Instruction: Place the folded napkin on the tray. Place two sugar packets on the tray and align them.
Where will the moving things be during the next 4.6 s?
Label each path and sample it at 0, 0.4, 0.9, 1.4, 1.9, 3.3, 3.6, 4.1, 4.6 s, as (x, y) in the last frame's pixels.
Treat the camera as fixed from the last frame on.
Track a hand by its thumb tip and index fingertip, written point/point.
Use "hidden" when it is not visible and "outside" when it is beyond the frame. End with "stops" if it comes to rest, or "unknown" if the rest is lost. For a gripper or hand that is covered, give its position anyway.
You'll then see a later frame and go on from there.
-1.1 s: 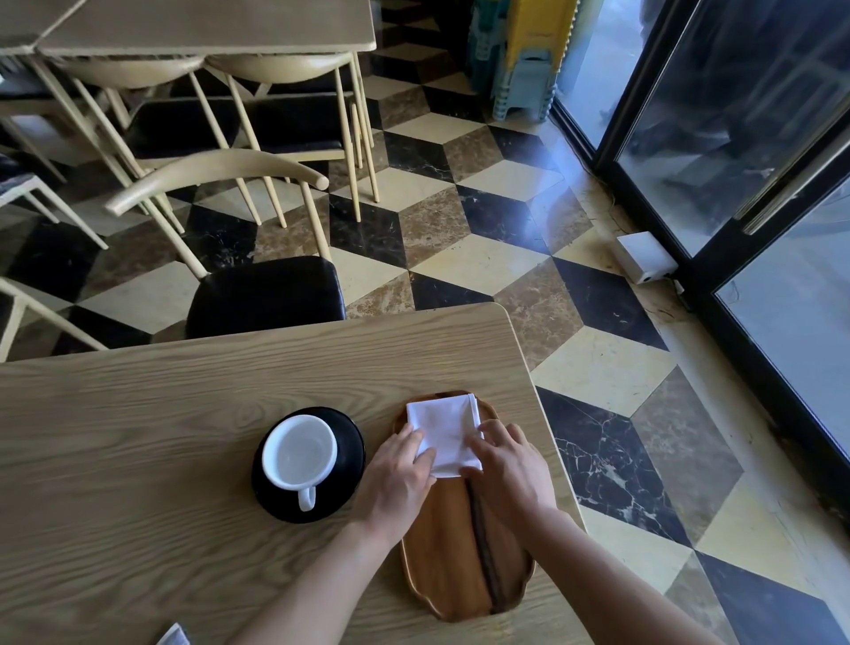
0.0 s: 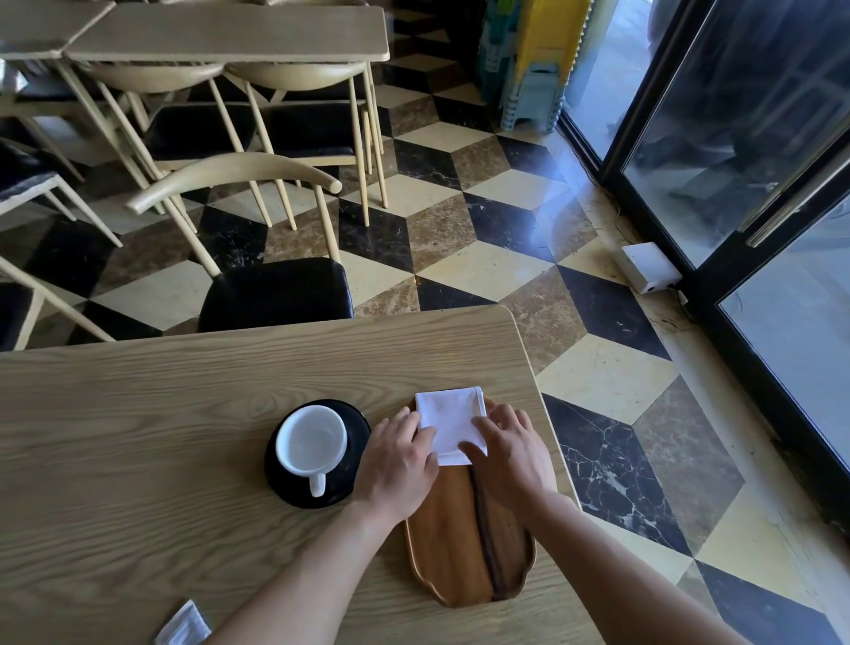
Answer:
small white sugar packet: hidden outside outside outside outside (207, 601) (347, 546) (441, 517) (437, 517)
small white sugar packet: (183, 628) (183, 628) (183, 628) (183, 628) outside (233, 603) (376, 555) (476, 521) (477, 519)
left hand: (427, 453)/(424, 440) (416, 450)/(399, 403) (228, 510)/(195, 458) outside outside (187, 609)/(189, 577) (324, 554)/(334, 520) (433, 511)/(437, 488) (423, 530)/(429, 487)
right hand: (463, 445)/(479, 431) (442, 436)/(455, 421) (274, 467)/(279, 429) (157, 591)/(162, 547) outside/(176, 625) (244, 576)/(244, 573) (386, 539)/(385, 535) (489, 507)/(489, 500) (500, 512)/(495, 497)

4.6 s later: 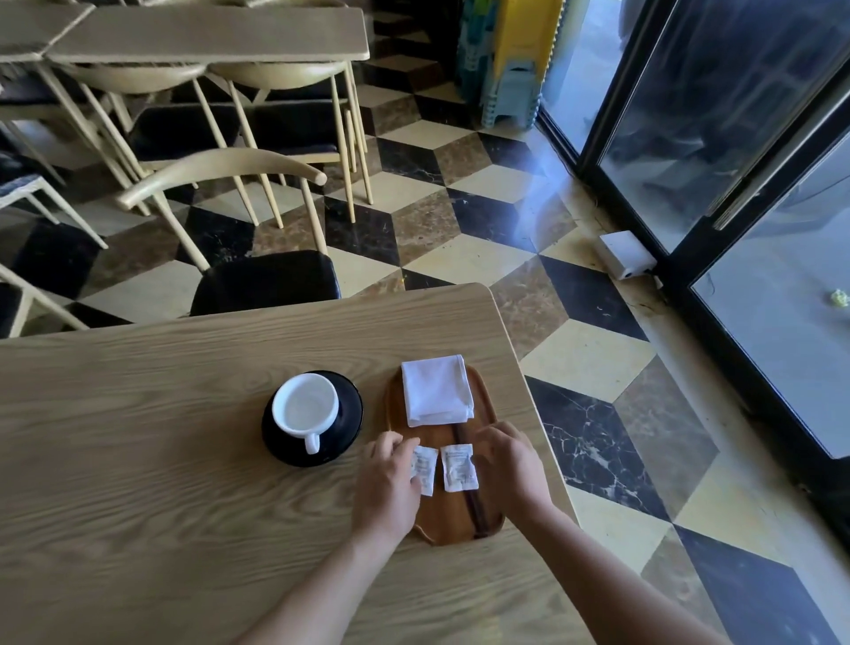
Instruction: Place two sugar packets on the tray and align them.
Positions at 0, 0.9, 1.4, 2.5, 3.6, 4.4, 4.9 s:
small white sugar packet: (424, 469) (421, 471) (427, 477) (431, 472) (436, 453) stops
small white sugar packet: (460, 468) (477, 478) (474, 478) (472, 465) (462, 449) stops
left hand: (410, 479)/(415, 442) (419, 472)/(421, 448) (411, 504)/(428, 497) (426, 495)/(432, 471) (430, 476)/(435, 469) (425, 490)/(433, 471) (426, 493)/(433, 474)
right hand: (480, 460)/(475, 448) (485, 498)/(476, 478) (496, 495)/(482, 476) (486, 475)/(478, 463) (469, 451)/(463, 445) (474, 464)/(469, 449) (473, 460)/(465, 446)

